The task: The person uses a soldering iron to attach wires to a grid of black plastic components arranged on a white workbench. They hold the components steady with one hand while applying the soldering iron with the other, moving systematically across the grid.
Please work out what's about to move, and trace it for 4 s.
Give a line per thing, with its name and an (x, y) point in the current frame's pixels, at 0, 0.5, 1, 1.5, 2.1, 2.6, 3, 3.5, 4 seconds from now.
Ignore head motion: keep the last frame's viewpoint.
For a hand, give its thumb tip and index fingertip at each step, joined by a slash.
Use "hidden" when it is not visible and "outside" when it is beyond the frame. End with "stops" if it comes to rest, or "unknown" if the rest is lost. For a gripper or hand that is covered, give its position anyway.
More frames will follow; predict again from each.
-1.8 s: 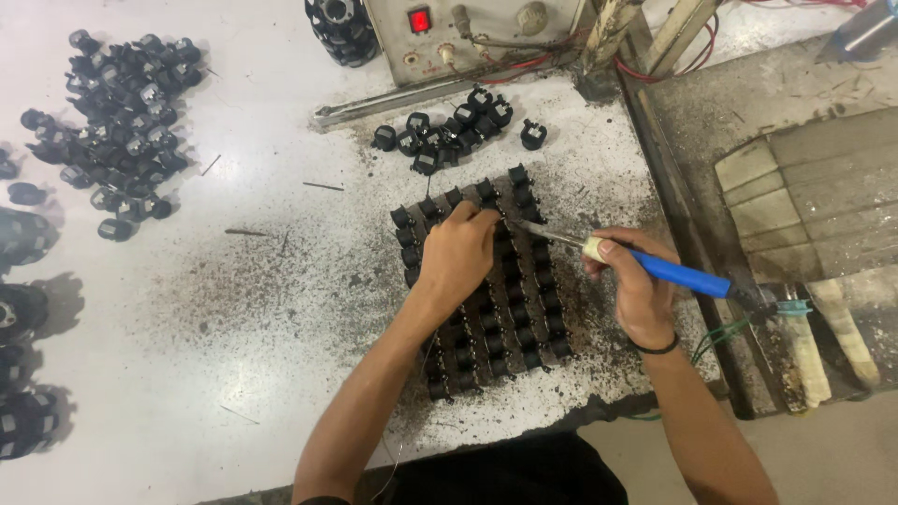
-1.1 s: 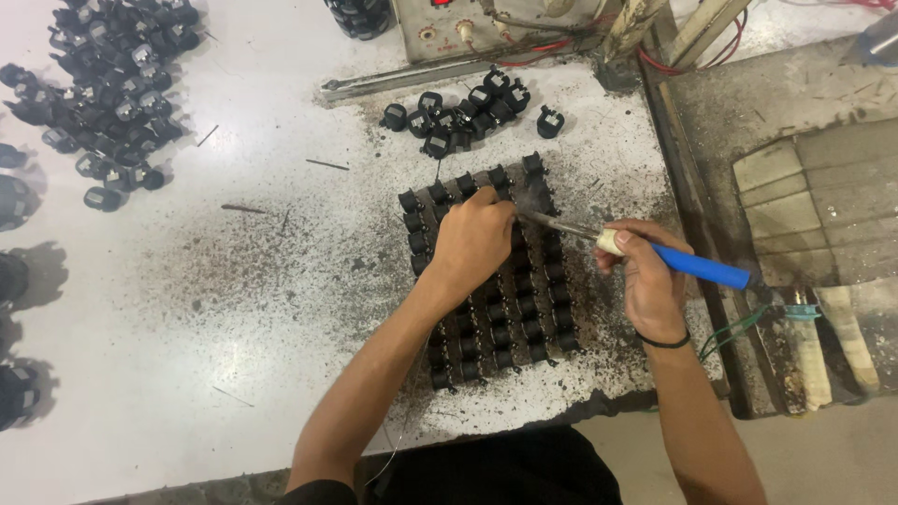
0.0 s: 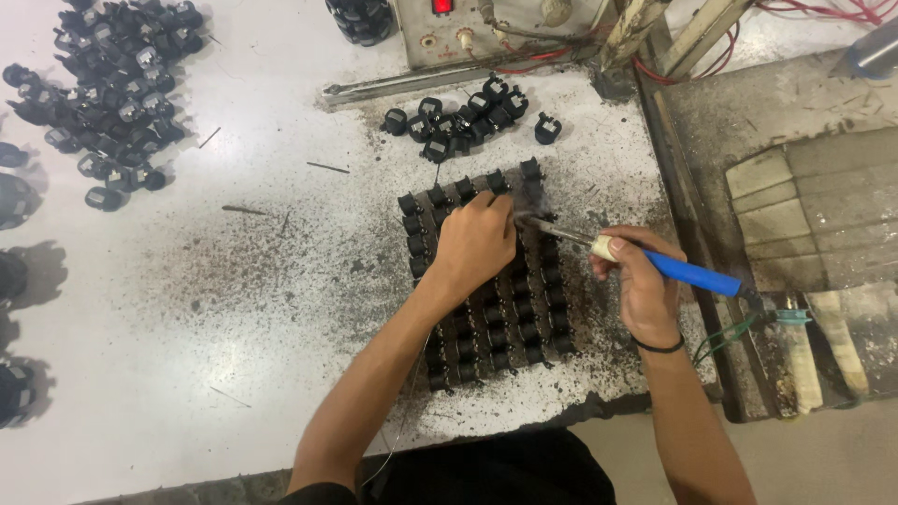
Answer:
soldering iron with blue handle: (631, 255) (641, 286) (638, 279) (645, 277) (646, 278) (669, 289) (645, 316) (645, 312) (648, 308)
thin solder wire: (418, 365) (410, 414) (403, 427) hidden hidden hidden hidden hidden hidden
left hand: (507, 216)/(504, 211) (506, 248)/(510, 239) (508, 248)/(511, 243) (511, 253)/(514, 246) (508, 250)/(512, 245) (504, 243)/(502, 235) (508, 273)/(517, 262) stops
right hand: (619, 240)/(606, 231) (631, 274)/(618, 263) (629, 266)/(614, 257) (635, 262)/(620, 256) (633, 265)/(621, 256) (656, 279)/(642, 267) (638, 302)/(626, 289) (639, 295)/(624, 287) (642, 291)/(628, 282)

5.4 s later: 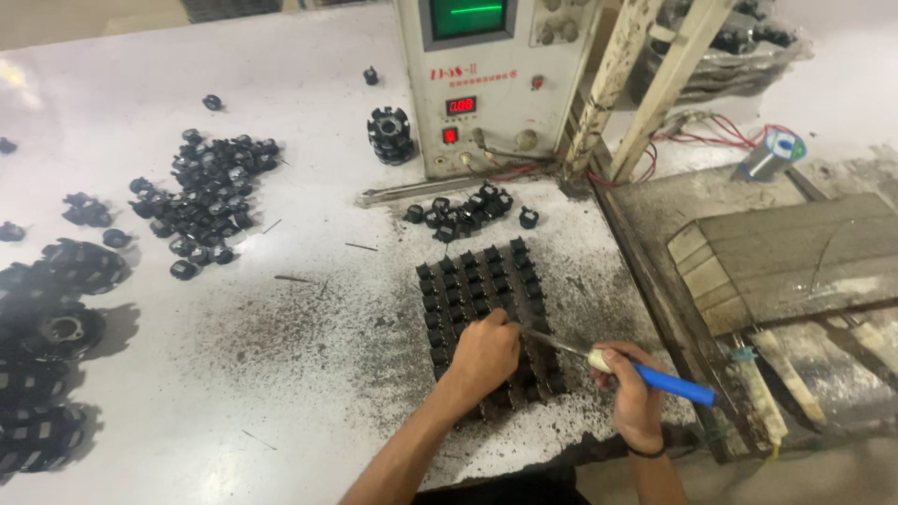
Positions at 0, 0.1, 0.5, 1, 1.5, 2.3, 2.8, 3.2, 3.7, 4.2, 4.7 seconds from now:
soldering iron with blue handle: (622, 368) (619, 364) (618, 369) (617, 372) (617, 371) (631, 397) (625, 398) (624, 400) (626, 388) (633, 376) (630, 381)
left hand: (511, 339)/(511, 338) (509, 340)/(516, 334) (511, 338)/(514, 336) (509, 337)/(510, 336) (512, 332)/(512, 326) (516, 352)/(516, 350) stops
right hand: (610, 350)/(596, 346) (610, 347)/(597, 343) (609, 349)/(598, 342) (610, 350)/(598, 343) (608, 351)/(596, 343) (626, 379)/(614, 367) (619, 379)/(606, 368) (618, 382)/(604, 373) (617, 372)/(606, 368) (624, 360)/(610, 359) (623, 363)/(609, 360)

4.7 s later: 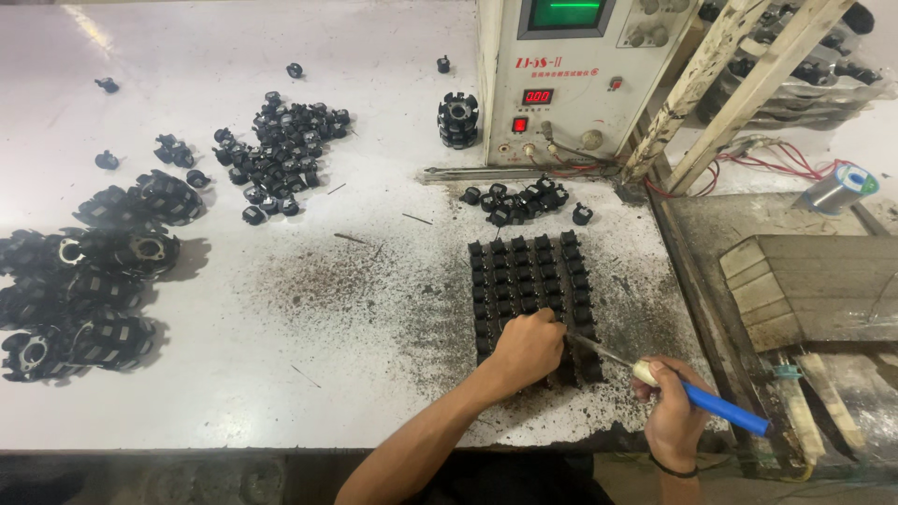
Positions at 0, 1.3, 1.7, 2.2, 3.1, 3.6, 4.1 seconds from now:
soldering iron with blue handle: (666, 383) (675, 411) (672, 412) (674, 399) (667, 400) (681, 425) (672, 433)
left hand: (554, 341)/(554, 339) (552, 347)/(556, 341) (558, 361)/(560, 355) (556, 366)/(562, 360) (557, 359)/(558, 356) (557, 367)/(557, 361) (562, 382)/(564, 378)
right hand: (661, 364)/(647, 360) (675, 393)/(662, 384) (666, 397)/(653, 388) (670, 381)/(659, 381) (661, 382)/(648, 377) (678, 406)/(662, 396) (666, 415)/(653, 406)

